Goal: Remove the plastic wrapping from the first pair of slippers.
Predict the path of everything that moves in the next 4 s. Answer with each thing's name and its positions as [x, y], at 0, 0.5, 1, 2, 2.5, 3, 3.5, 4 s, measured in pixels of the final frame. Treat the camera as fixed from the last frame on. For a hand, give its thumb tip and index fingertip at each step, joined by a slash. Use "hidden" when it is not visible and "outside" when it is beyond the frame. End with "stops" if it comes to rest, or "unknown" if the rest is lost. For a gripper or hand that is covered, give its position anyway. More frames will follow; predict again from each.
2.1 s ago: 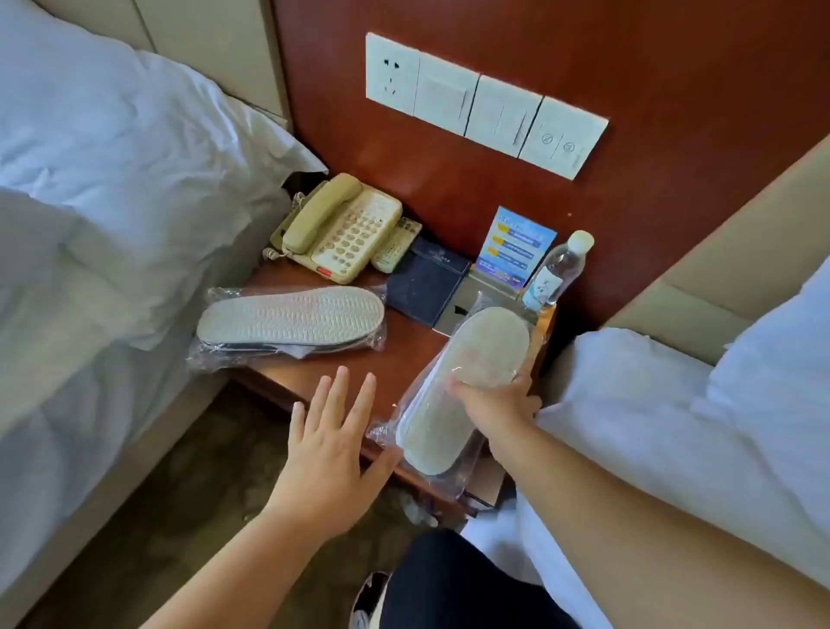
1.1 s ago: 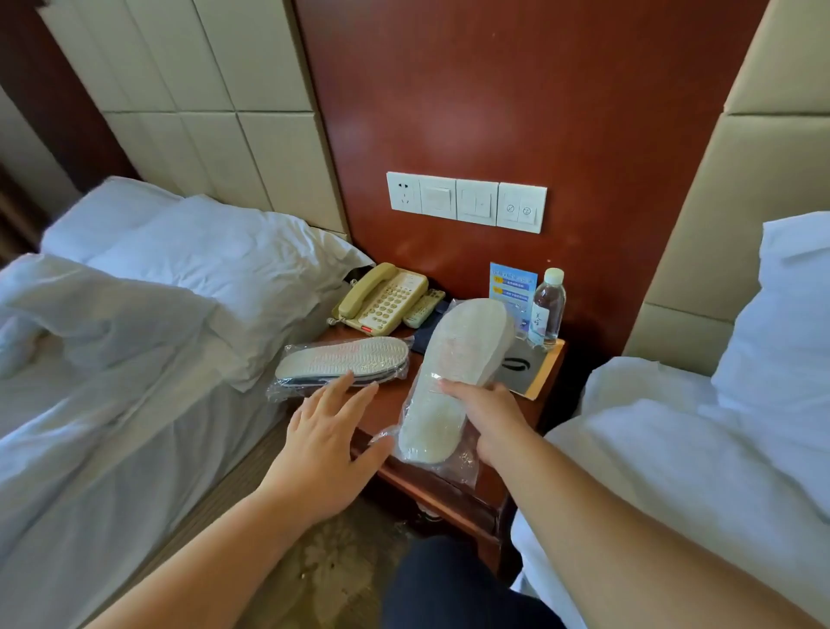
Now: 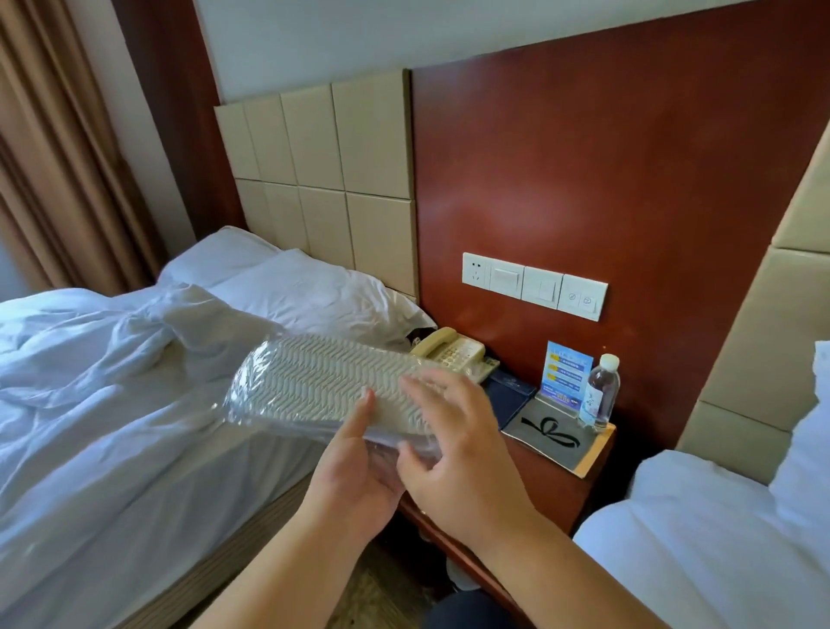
pair of plain white slippers: [340, 386] [317, 411] [306, 400] [276, 380] [298, 393] [297, 389] [331, 398] [365, 427]
clear plastic wrapper: [335, 389] [320, 416] [334, 410] [299, 389] [316, 394] [312, 392] [281, 387] [241, 373]
left hand: [377, 387]/[414, 398] [373, 410]/[377, 420] [374, 415]/[374, 420] [360, 417]/[358, 406] [327, 395]/[322, 386] [318, 394]/[320, 382] [293, 390]/[296, 377] [272, 381]/[280, 373]
right hand: [404, 442]/[401, 378] [427, 400]/[430, 373] [455, 359]/[468, 345] [416, 401]/[431, 429] [439, 371]/[425, 369] [409, 402]/[409, 378] [412, 424]/[407, 374] [402, 460]/[404, 413]

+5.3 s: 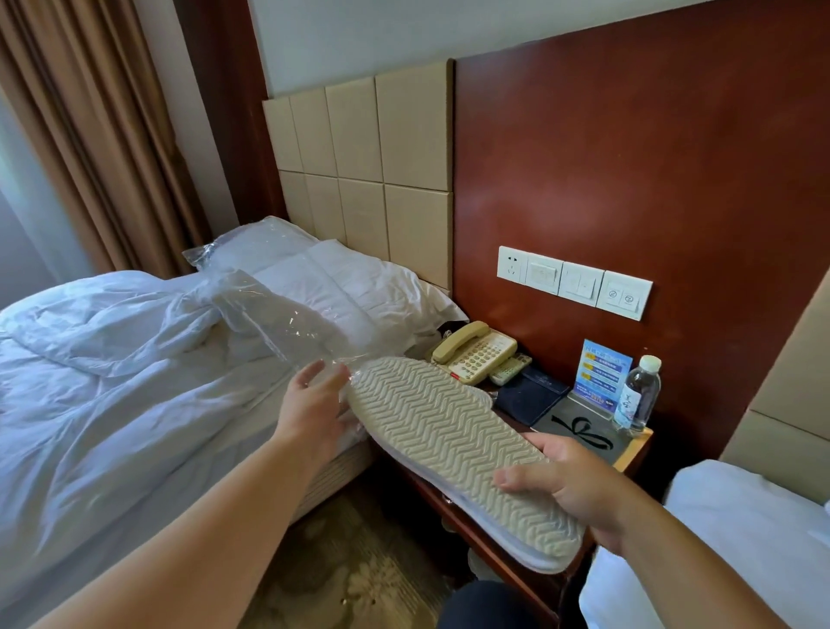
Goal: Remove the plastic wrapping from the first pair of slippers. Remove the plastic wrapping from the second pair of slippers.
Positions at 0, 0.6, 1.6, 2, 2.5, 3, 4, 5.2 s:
pair of plain white slippers: [463, 460] [553, 415] [543, 483] [550, 484] stops
clear plastic wrapper: [275, 309] [492, 436] [542, 473] stops
white slipper with dark trim: hidden [433, 397] [433, 397] [433, 397] [433, 397] [430, 399] [381, 378] [337, 453]
clear plastic wrapper: hidden [427, 402] [427, 402] [427, 402] [427, 402] [426, 404] [377, 387] [345, 439]
left hand: [350, 369]/[329, 363] [488, 459]/[469, 443] [485, 485]/[465, 467] [461, 483]/[444, 468] [425, 456]/[412, 444] [393, 435]/[384, 423] [374, 398]/[376, 364] [358, 369]/[370, 385]
right hand: [494, 488]/[488, 459] [589, 413]/[568, 419] [561, 477]/[574, 496] [570, 488]/[593, 489] [461, 409]/[485, 404] [459, 401]/[479, 418] [403, 415]/[412, 353] [419, 338]/[414, 330]

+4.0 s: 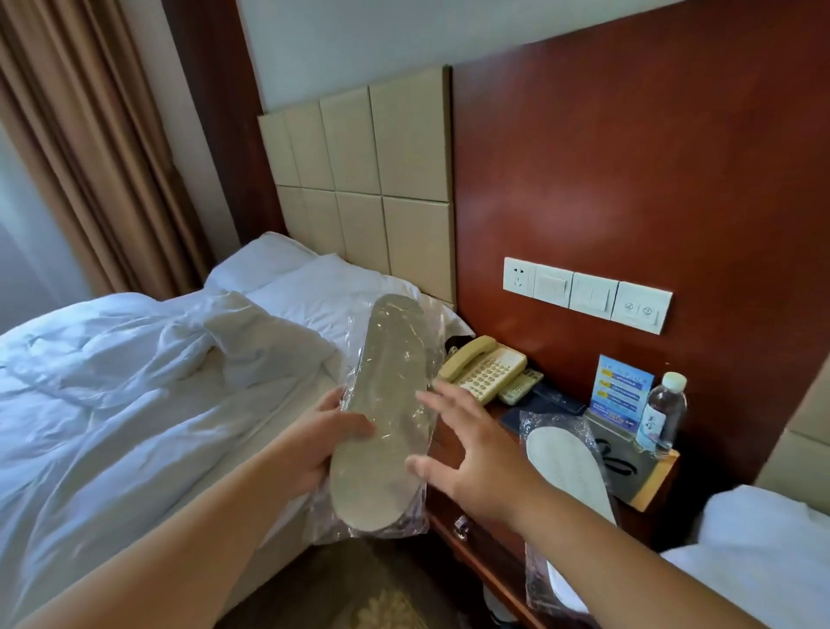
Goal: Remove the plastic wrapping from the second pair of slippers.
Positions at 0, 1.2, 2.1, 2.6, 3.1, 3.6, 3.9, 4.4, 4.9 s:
white slipper with dark trim: [383, 412] [332, 517] [311, 544] [302, 519] [319, 489] [355, 354] [341, 378] [362, 391] [380, 405]
clear plastic wrapper: [379, 421] [339, 500] [340, 513] [324, 497] [326, 475] [349, 355] [323, 366] [340, 371] [347, 360]
left hand: [375, 438]/[377, 397] [353, 418]/[369, 433] [368, 508]/[360, 473] [356, 498]/[348, 457] [354, 486]/[348, 439] [328, 369]/[224, 326] [315, 351]/[310, 344] [395, 404]/[345, 376] [396, 390]/[361, 372]
right hand: [408, 462]/[415, 388] [423, 381]/[417, 372] [406, 359]/[405, 353] [421, 423]/[400, 402] [396, 464]/[362, 432] [418, 423]/[417, 375] [383, 460]/[389, 418] [378, 459]/[394, 412] [402, 478]/[419, 425]

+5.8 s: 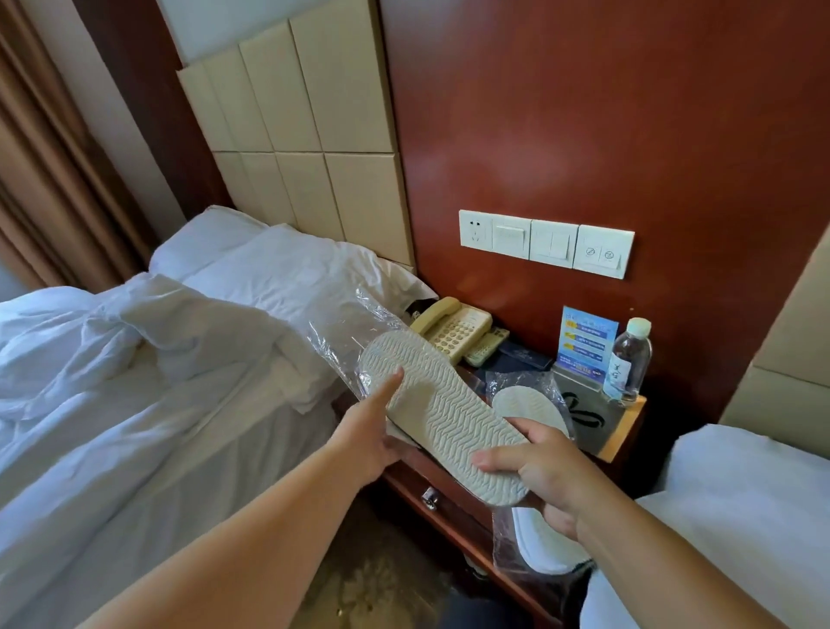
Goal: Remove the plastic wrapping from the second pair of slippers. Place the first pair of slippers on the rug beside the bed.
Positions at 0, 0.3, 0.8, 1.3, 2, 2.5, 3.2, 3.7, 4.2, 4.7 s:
white slipper with dark trim: [444, 416] [476, 440] [532, 403] [449, 378] [326, 383] [255, 415] [278, 479] [364, 399] [335, 375] [313, 408]
white slipper with dark trim: hidden hidden [527, 423] [469, 375] [462, 373] [430, 392] [327, 417] [302, 434] [268, 406] [160, 399]
clear plastic wrapper: [366, 353] [377, 371] [415, 404] [389, 400] stops
left hand: [410, 373]/[410, 396] [415, 392]/[408, 411] [442, 402]/[397, 428] [469, 393]/[474, 407] [333, 428]/[329, 386] [255, 452]/[246, 406] [285, 418]/[275, 396] [295, 419]/[296, 409] [279, 399]/[282, 370] [177, 372]/[166, 350]
right hand: [471, 469]/[477, 434] [507, 478]/[503, 437] [558, 439]/[555, 418] [462, 431]/[481, 388] [449, 436]/[452, 394] [428, 417]/[422, 389] [330, 419]/[314, 407] [321, 420]/[300, 431] [291, 424]/[269, 413] [311, 426]/[297, 373]

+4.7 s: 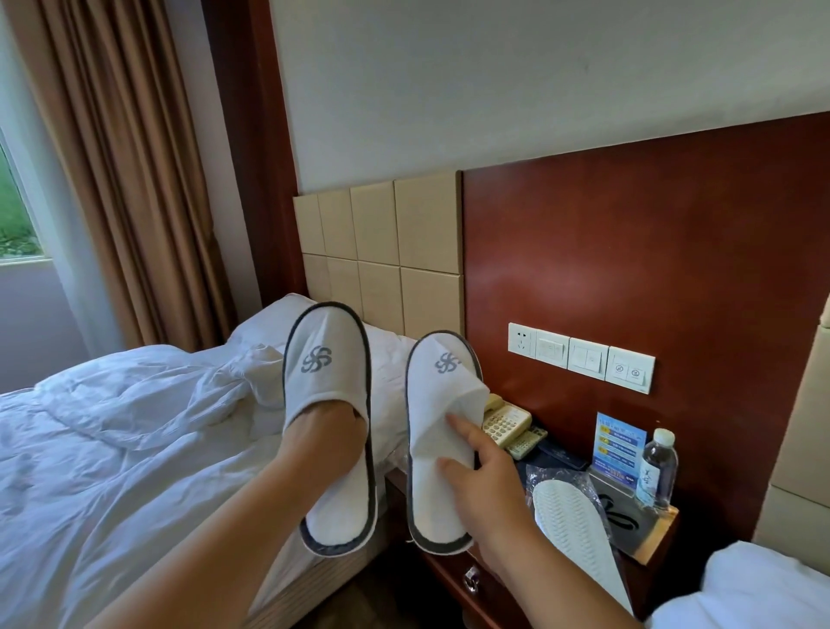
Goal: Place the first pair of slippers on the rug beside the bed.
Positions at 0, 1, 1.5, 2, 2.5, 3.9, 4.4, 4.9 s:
white slipper with dark trim: [442, 441] [395, 467] [407, 444] [380, 378] [403, 388] [404, 382] [420, 363] [376, 326]
white slipper with dark trim: [331, 428] [317, 480] [314, 495] [286, 420] [300, 427] [322, 399] [341, 409] [346, 416]
left hand: [348, 411]/[334, 397] [365, 415]/[353, 431] [363, 446]/[364, 425] [340, 394]/[308, 435] [357, 381]/[344, 372] [345, 418]/[327, 402] [357, 427]/[371, 410] [245, 308]/[269, 345]
right hand: [436, 454]/[439, 417] [394, 449]/[404, 447] [384, 433]/[387, 435] [375, 405]/[353, 382] [368, 385]/[372, 396] [376, 415]/[379, 404] [365, 374]/[372, 382] [360, 383]/[352, 357]

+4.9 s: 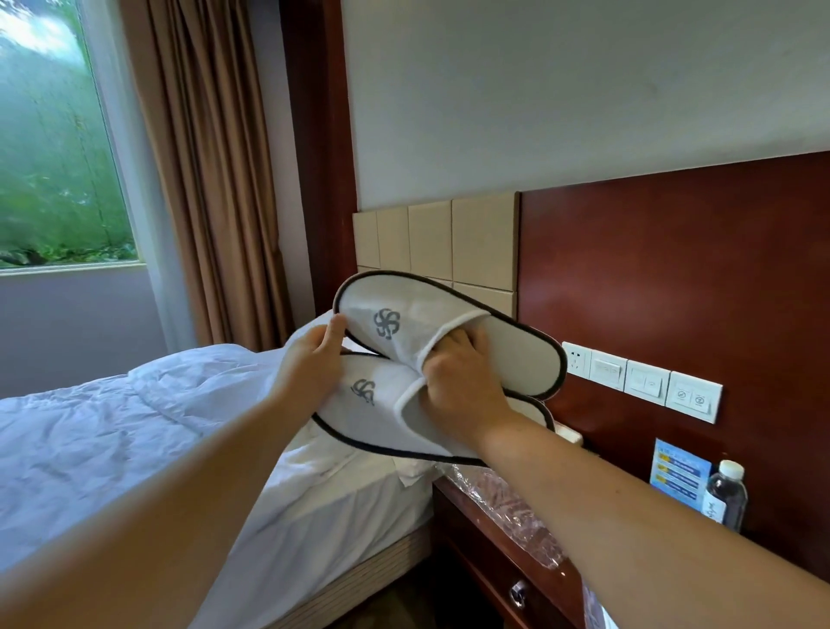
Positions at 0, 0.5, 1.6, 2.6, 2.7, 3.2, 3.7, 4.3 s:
white slipper with dark trim: [450, 335] [449, 342] [464, 339] [233, 325] [211, 342] [220, 442] [202, 609] outside
white slipper with dark trim: [421, 412] [420, 422] [440, 419] [262, 414] [246, 424] [271, 485] [265, 599] outside
left hand: [340, 312]/[355, 346] [332, 308]/[356, 336] [341, 315]/[353, 357] [91, 372]/[149, 390] [74, 400]/[127, 417] [168, 547]/[161, 560] outside/[221, 602] outside
right hand: [435, 384]/[428, 361] [418, 375]/[408, 324] [419, 366]/[453, 375] [252, 366]/[247, 362] [231, 381]/[223, 375] [252, 471]/[239, 477] [242, 596]/[238, 610] outside

